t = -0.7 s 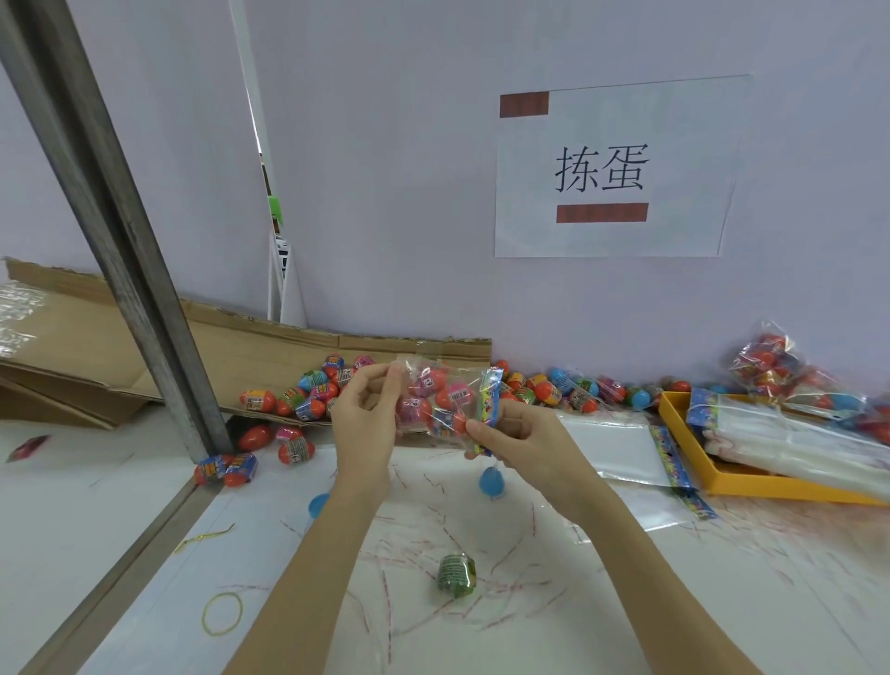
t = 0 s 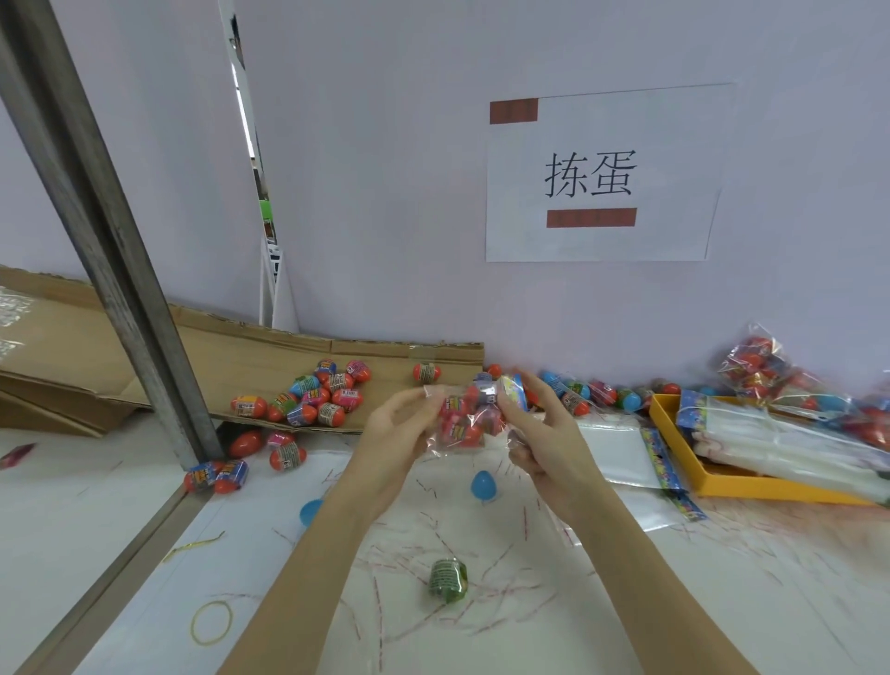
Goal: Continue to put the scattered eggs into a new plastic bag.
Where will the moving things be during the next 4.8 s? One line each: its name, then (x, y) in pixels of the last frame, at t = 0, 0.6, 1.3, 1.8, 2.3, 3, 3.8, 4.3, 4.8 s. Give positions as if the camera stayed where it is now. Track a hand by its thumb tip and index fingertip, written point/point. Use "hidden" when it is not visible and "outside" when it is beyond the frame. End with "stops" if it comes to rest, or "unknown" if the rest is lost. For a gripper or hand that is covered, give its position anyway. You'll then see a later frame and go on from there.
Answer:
clear plastic bag of red toy eggs: (469, 416) (453, 424) (443, 434) (439, 433) (438, 415) (430, 454) (463, 425) (597, 320) (856, 406)
left hand: (446, 396)/(446, 388) (421, 391)/(427, 394) (427, 392)/(434, 408) (424, 389)/(429, 396) (405, 378)/(406, 405) (442, 406)/(446, 411) (429, 399)/(433, 406) (366, 371)/(393, 389) (492, 446)/(502, 434)
right hand: (500, 395)/(510, 373) (500, 385)/(497, 441) (489, 394)/(473, 422) (472, 407)/(469, 443) (448, 448)/(445, 450) (458, 455)/(445, 462) (493, 392)/(481, 412) (597, 352)/(575, 352) (530, 380)/(471, 397)

